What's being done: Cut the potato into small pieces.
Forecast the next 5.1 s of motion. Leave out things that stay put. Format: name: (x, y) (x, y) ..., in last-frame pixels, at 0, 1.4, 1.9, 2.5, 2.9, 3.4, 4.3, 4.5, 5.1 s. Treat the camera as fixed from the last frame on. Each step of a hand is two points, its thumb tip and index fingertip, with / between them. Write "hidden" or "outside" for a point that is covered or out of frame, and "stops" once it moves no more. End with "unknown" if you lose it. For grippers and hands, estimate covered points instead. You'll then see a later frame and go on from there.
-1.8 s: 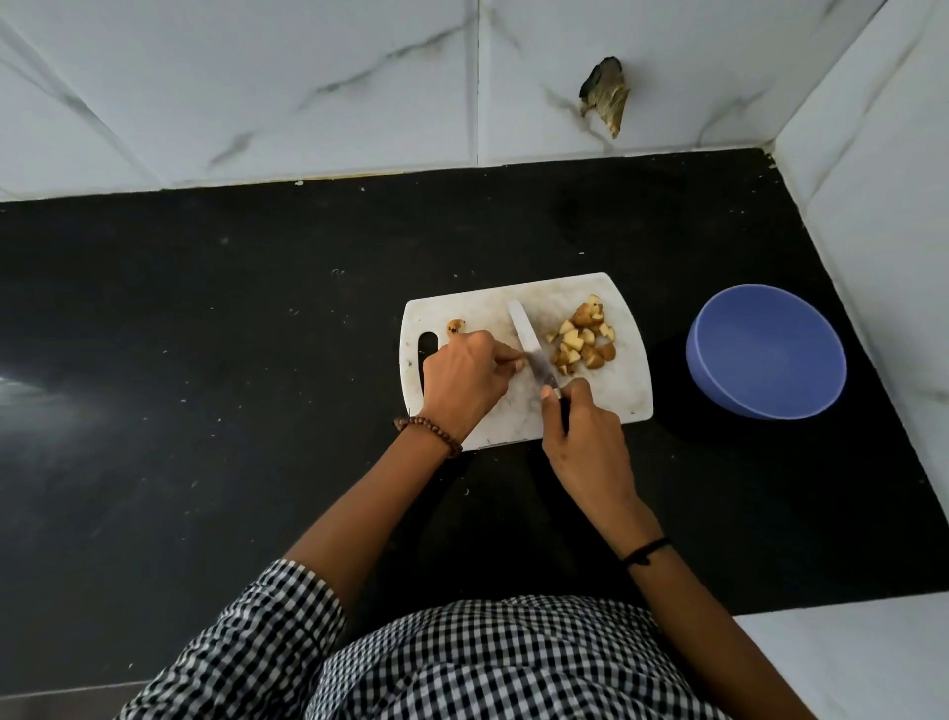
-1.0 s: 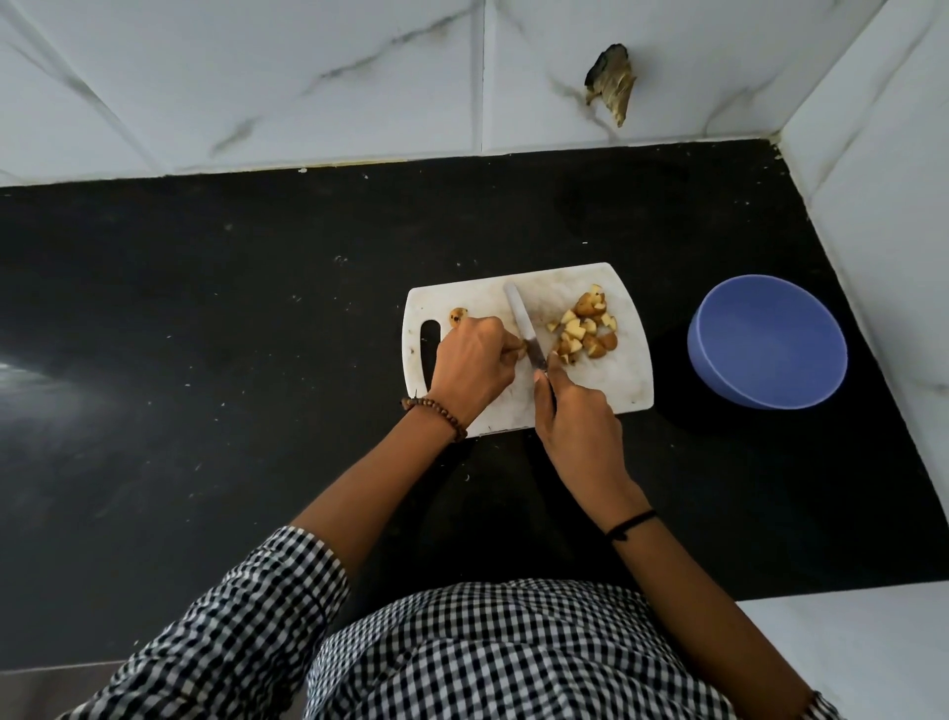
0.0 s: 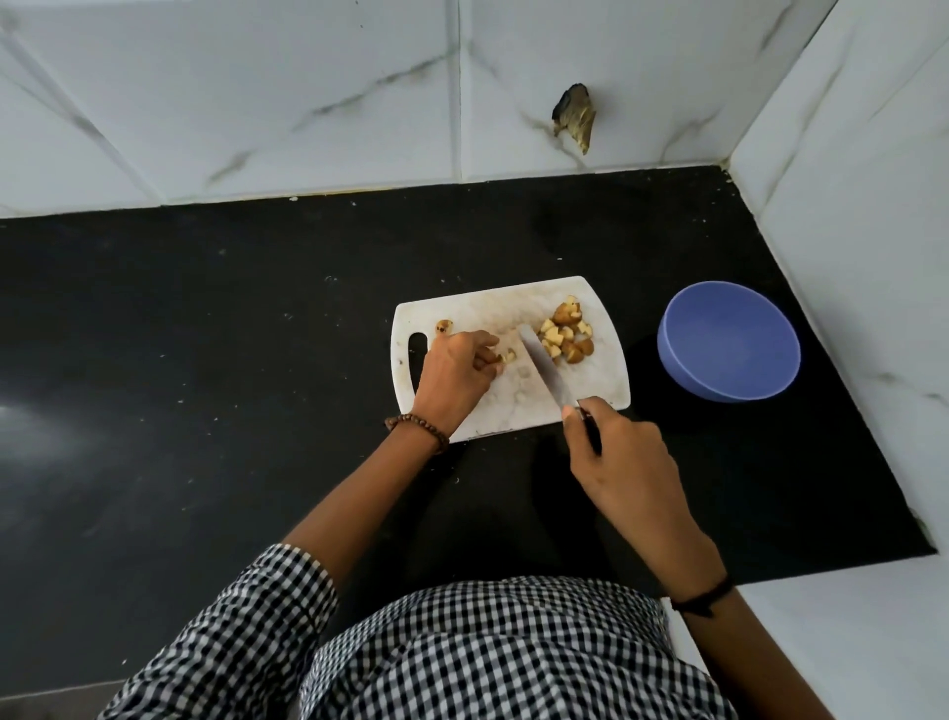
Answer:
black-handled kitchen knife: (568, 401) (527, 309) (485, 302) (492, 319) (509, 352) (501, 362) (489, 361) (499, 381) (542, 418)
small potato chunk: (500, 361) (524, 342) (481, 336) hidden hidden hidden hidden hidden hidden
small brown-skinned potato chunk: (443, 325) (443, 325) (440, 328) (479, 350) stops
left hand: (498, 366)/(494, 344) (513, 351)/(524, 324) (449, 336)/(431, 313) (472, 357)/(474, 341) stops
right hand: (566, 406)/(571, 412) (527, 345)/(534, 325) (475, 334)/(489, 318) (483, 356)/(497, 336) (506, 361)/(508, 360) (501, 374)/(499, 363) (492, 390)/(500, 340) (501, 404)/(511, 361) (540, 422)/(540, 400)

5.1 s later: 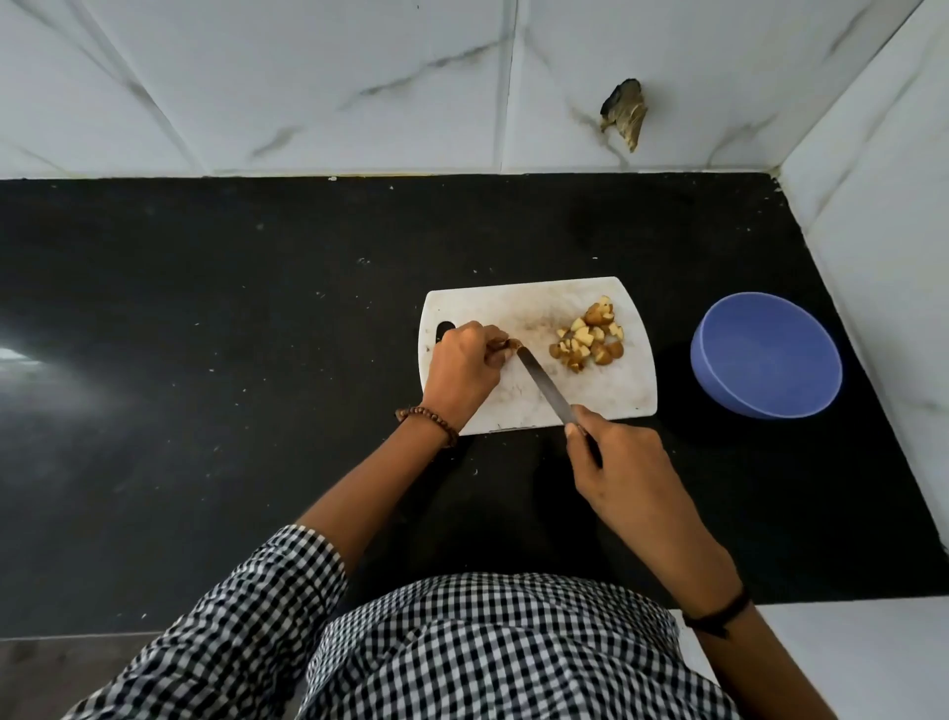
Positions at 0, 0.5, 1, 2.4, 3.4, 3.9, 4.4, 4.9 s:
black-handled kitchen knife: (568, 417) (560, 354) (523, 324) (549, 352) (526, 365) (518, 365) (552, 419) (574, 412)
right hand: (567, 422)/(567, 400) (552, 361)/(562, 379) (503, 344)/(526, 329) (540, 361)/(555, 358) (521, 376)/(539, 347) (517, 386)/(532, 349) (550, 428)/(558, 397) (571, 419)/(570, 407)

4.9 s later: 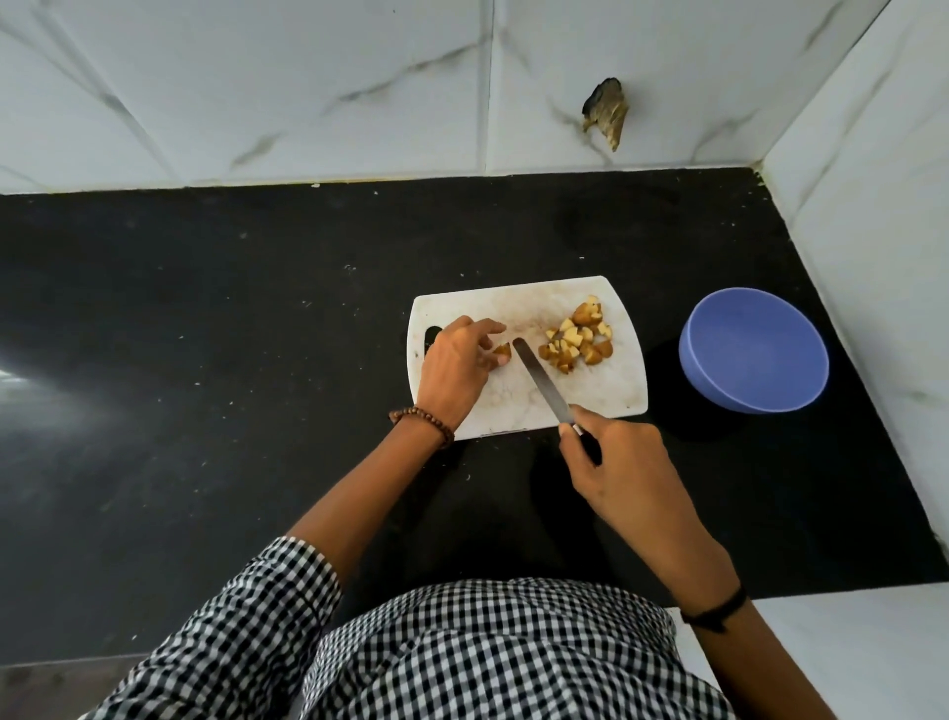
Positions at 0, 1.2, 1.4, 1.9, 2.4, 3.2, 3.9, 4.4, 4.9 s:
black-handled kitchen knife: (565, 414) (532, 360) (532, 354) (532, 357) (532, 374) (553, 416) (557, 342) (537, 301) (529, 305)
small brown-skinned potato chunk: (501, 352) (515, 347) (517, 342) (514, 345) (515, 344) (517, 344) (502, 349) (532, 339) (530, 339)
left hand: (504, 353)/(501, 328) (509, 344)/(513, 337) (514, 339)/(517, 332) (512, 340)/(515, 333) (508, 340)/(513, 334) (514, 340)/(512, 334) (493, 354)/(497, 329) (522, 350)/(533, 334) (517, 345)/(529, 315)
right hand: (562, 421)/(561, 409) (529, 372)/(540, 330) (525, 367)/(541, 329) (527, 367)/(538, 325) (528, 395)/(538, 354) (550, 429)/(552, 385) (539, 376)/(554, 364) (534, 334)/(543, 320) (531, 338)/(538, 321)

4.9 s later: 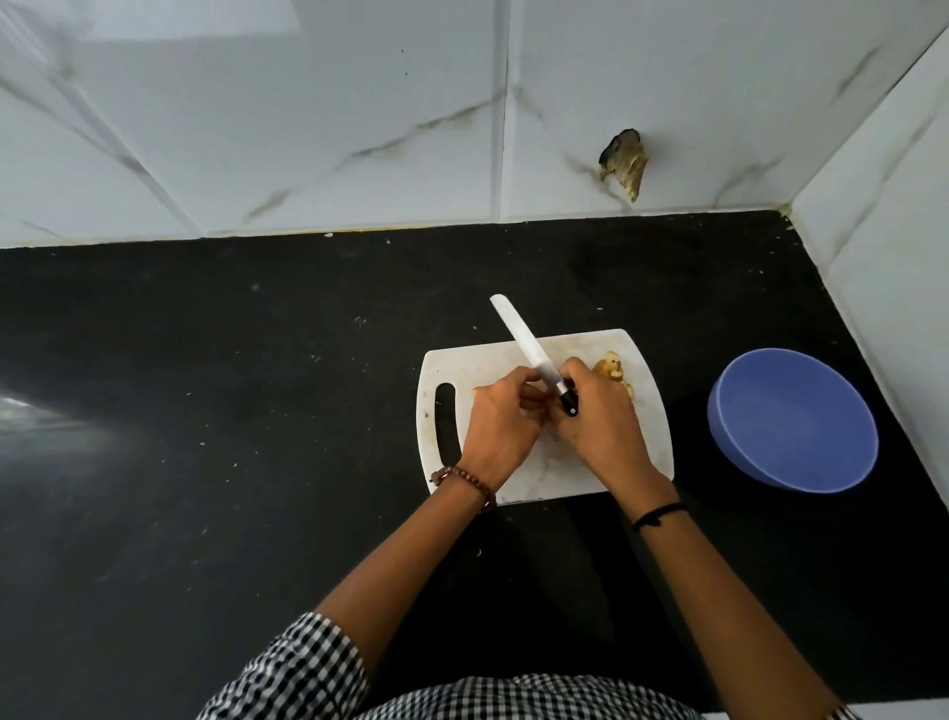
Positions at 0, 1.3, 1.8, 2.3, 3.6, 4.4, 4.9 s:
black-handled kitchen knife: (544, 365) (535, 384) (551, 393) (537, 415) (532, 419) (535, 458) (559, 491)
small brown-skinned potato chunk: (546, 401) (519, 412) stops
left hand: (531, 407)/(544, 376) (503, 422)/(511, 397) (525, 409)/(527, 390) (510, 409)/(510, 400) (513, 405)/(517, 399) (502, 410)/(514, 418) (506, 407)/(511, 408)
right hand: (546, 399)/(553, 382) (518, 411)/(536, 401) (537, 415)/(551, 409) (531, 425)/(539, 435) (529, 437)/(544, 392) (532, 474)/(549, 427) (552, 506)/(562, 453)

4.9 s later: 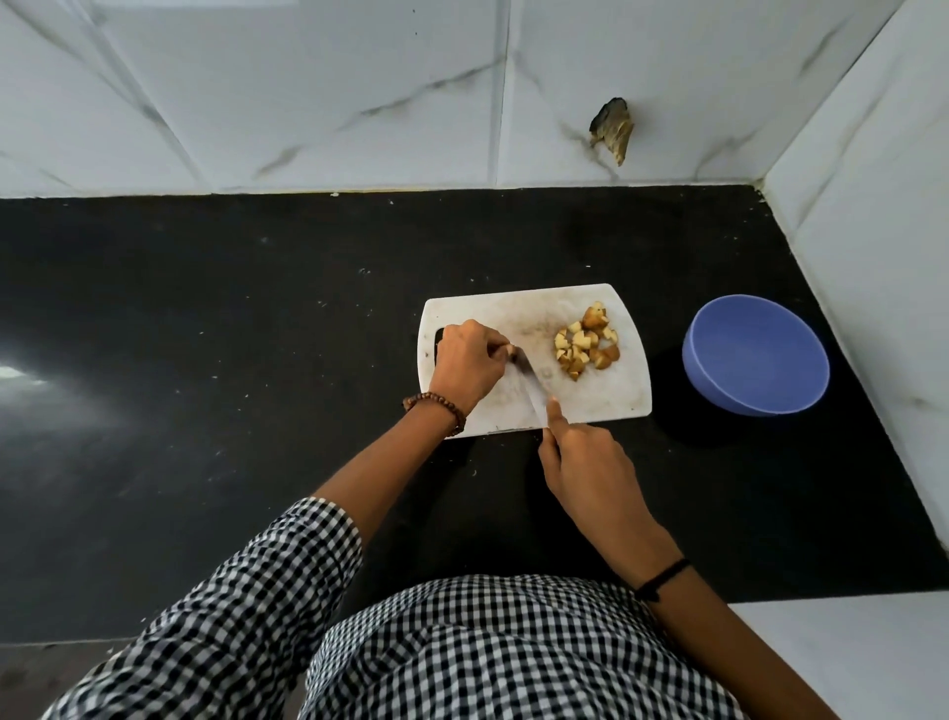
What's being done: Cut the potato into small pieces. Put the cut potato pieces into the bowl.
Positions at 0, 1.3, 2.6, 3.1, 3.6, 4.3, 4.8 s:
black-handled kitchen knife: (549, 414) (534, 381) (536, 411) (560, 409) (501, 378) (497, 367) (497, 367)
left hand: (502, 345)/(506, 348) (499, 355)/(500, 352) (492, 352)/(490, 356) (489, 354)/(497, 347) (470, 344)/(474, 337) (469, 345)/(474, 338) (509, 336)/(515, 327)
right hand: (542, 426)/(551, 382) (527, 393)/(532, 360) (537, 428)/(537, 383) (560, 430)/(563, 405) (496, 381)/(503, 390) (505, 351)/(509, 346) (567, 336)/(566, 332)

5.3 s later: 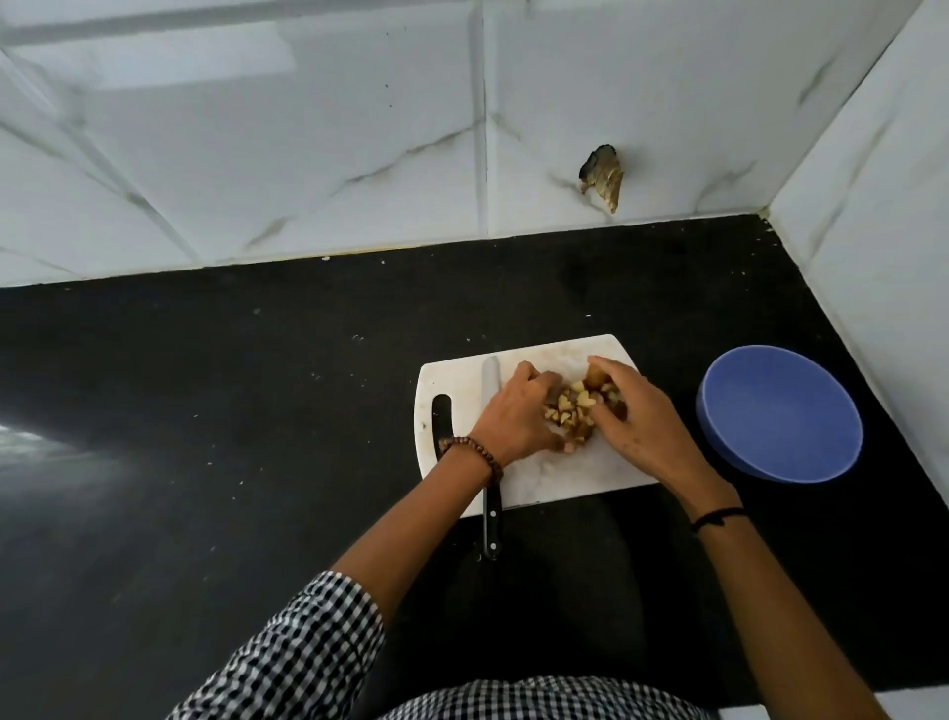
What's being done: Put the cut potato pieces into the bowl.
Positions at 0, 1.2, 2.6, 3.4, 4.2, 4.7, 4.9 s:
bunch of cut potato pieces: (580, 405) (588, 388) (772, 391) (741, 430) stops
left hand: (568, 445)/(561, 378) (583, 396)/(584, 373) (761, 379)/(759, 376) (734, 385)/(729, 369) (612, 365)/(609, 366) (557, 419)/(569, 395) (554, 419)/(561, 383)
right hand: (589, 399)/(591, 357) (584, 418)/(584, 371) (737, 410)/(746, 378) (812, 434)/(821, 414) (664, 382)/(667, 369) (571, 436)/(581, 384) (576, 437)/(598, 390)

